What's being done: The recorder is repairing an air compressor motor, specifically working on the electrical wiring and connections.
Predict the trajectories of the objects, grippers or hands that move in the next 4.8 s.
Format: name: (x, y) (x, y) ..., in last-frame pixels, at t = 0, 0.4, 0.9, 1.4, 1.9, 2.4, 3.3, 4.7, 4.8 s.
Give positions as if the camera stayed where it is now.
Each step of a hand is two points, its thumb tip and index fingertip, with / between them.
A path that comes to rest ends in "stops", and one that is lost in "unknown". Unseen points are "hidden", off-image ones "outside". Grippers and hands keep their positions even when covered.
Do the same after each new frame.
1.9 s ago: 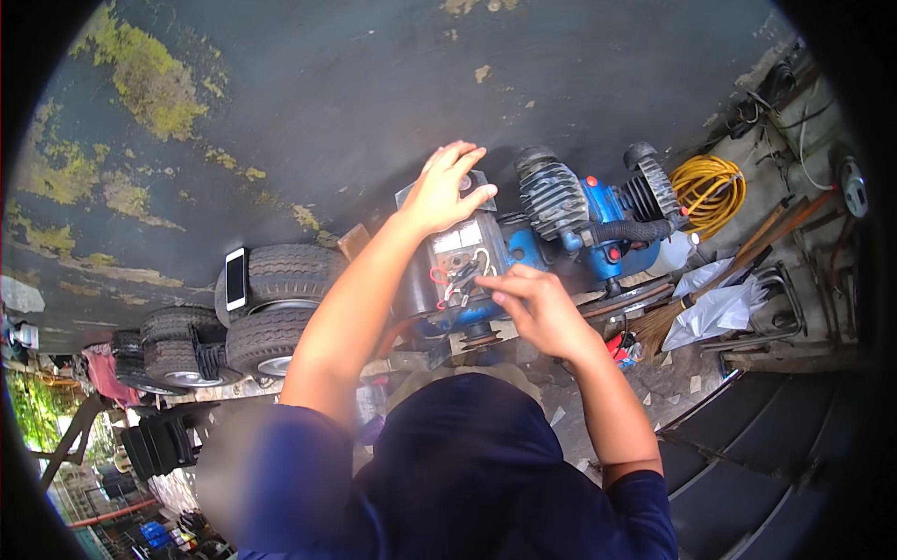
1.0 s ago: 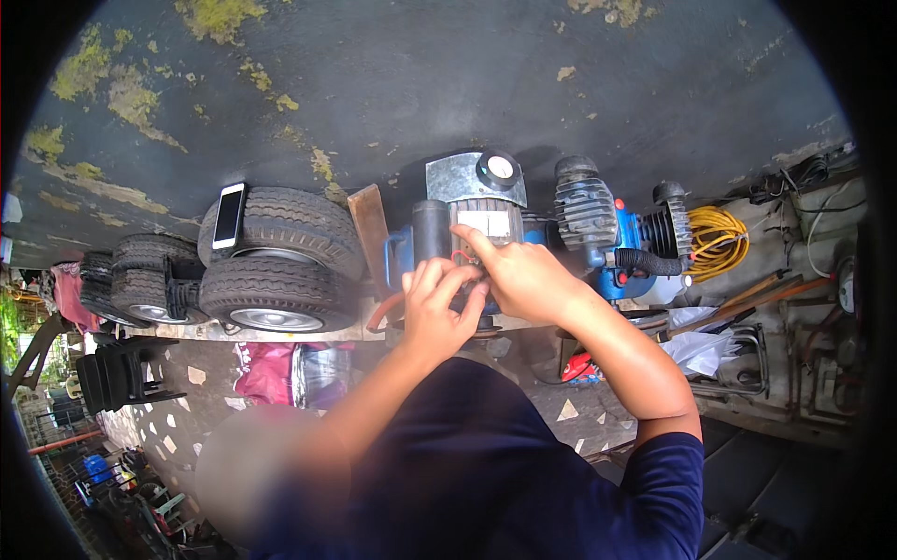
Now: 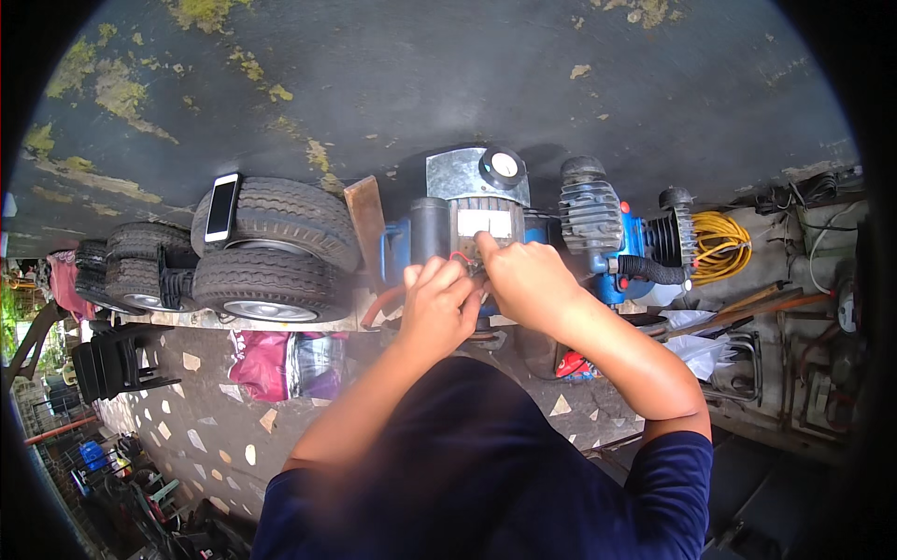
bunch of motor wires: (474, 267) (486, 266) (485, 265) (479, 268) (475, 265) (467, 263) (466, 265) (465, 248) (465, 248)
left hand: (476, 292)/(479, 285) (477, 290)/(478, 285) (473, 292)/(474, 286) (470, 294)/(471, 284) (482, 287)/(476, 280) (467, 284)/(463, 275) (458, 282)/(462, 274) (372, 381)/(361, 372) (376, 402)/(365, 389)
right hand: (497, 282)/(491, 243) (505, 290)/(527, 254) (503, 273)/(508, 271) (500, 266)/(502, 259) (496, 282)/(486, 271) (493, 284)/(488, 275) (487, 284)/(477, 275) (555, 459)/(557, 455) (580, 465)/(582, 460)

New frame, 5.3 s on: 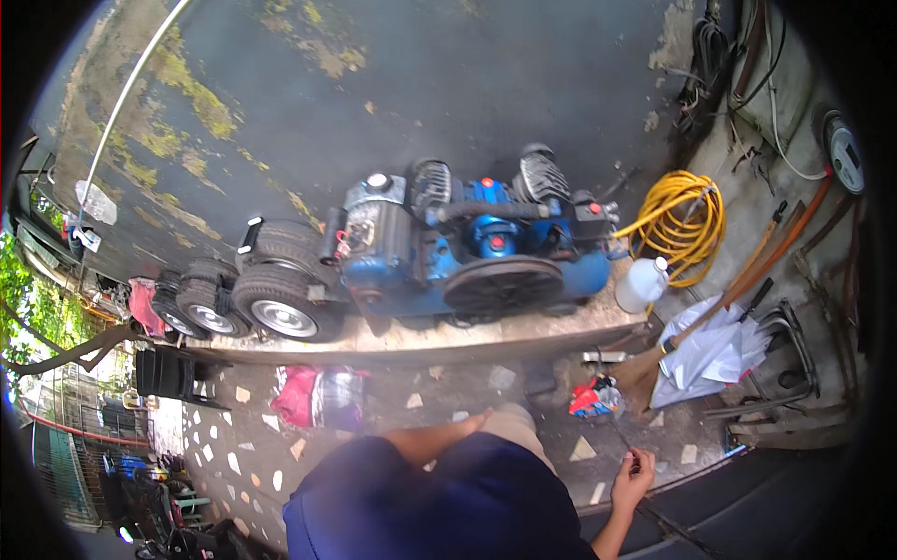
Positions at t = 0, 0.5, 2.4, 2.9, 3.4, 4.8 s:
left hand: (468, 406)/(464, 417) (511, 411)/(500, 413) (578, 466)/(570, 469) (577, 464)/(569, 468) (542, 482)/(538, 486) (459, 458)/(454, 456)
right hand: (630, 454)/(630, 450) (806, 383)/(810, 382) unknown

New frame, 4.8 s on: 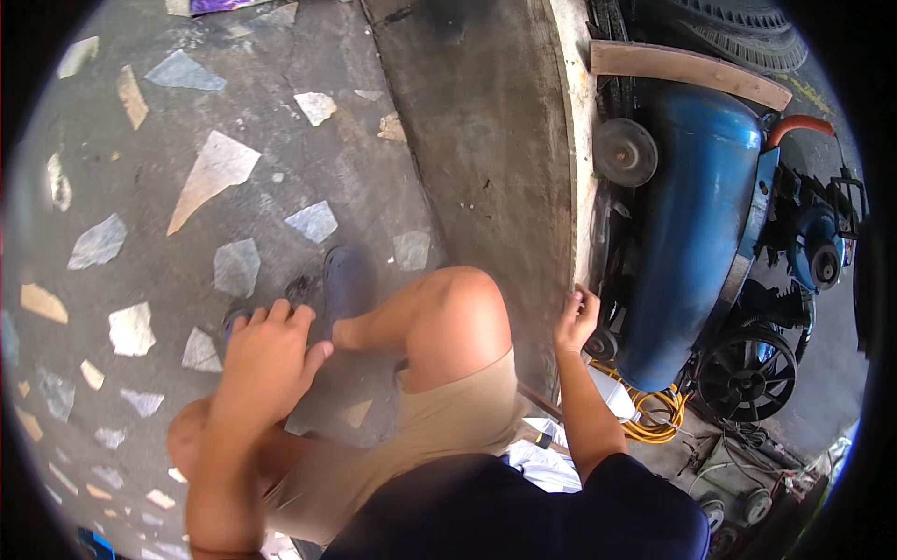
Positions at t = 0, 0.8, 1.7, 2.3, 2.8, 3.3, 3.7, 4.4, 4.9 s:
left hand: (315, 347)/(301, 322) (314, 240)/(308, 217) (685, 57)/(664, 60) (740, 22)/outside unknown
right hand: (578, 291)/(577, 286) (621, 278)/(619, 272) (775, 423)/(783, 416) (772, 425)/(776, 421) (819, 364)/(818, 362) (773, 334)/(771, 332) (717, 277)/(697, 272) (636, 280)/(624, 282) (652, 284)/(641, 287)

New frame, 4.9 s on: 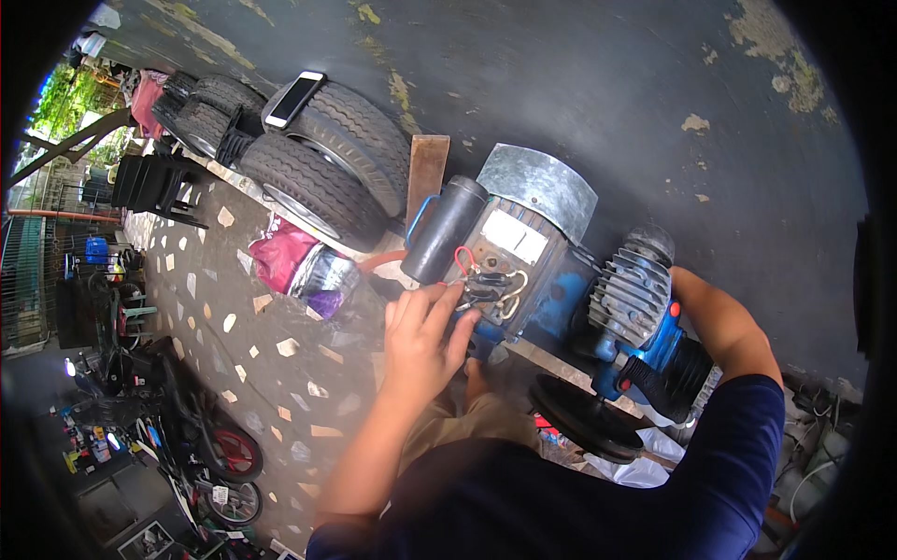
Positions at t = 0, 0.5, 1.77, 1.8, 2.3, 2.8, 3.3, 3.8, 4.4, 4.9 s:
roll of black electrical tape: hidden hidden (424, 375) (426, 364) (441, 386) (394, 409) hidden hidden hidden hidden
left hand: (469, 311)/(465, 293) (478, 304)/(486, 291) (409, 384)/(427, 369) (412, 367)/(430, 355) (433, 374)/(454, 348) (395, 403)/(393, 408) (384, 398)/(401, 389) (401, 397)/(409, 383) (217, 185)/(227, 177) (452, 244)/(471, 224)
right hand: (630, 297)/(638, 297) (662, 303)/(677, 307) (440, 415)/(461, 376) (429, 418)/(467, 372) (473, 415)/(483, 394) (412, 430)/(405, 419) (385, 419)/(411, 384) (417, 395)/(421, 383) (555, 392)/(560, 389) (518, 269)/(524, 219)

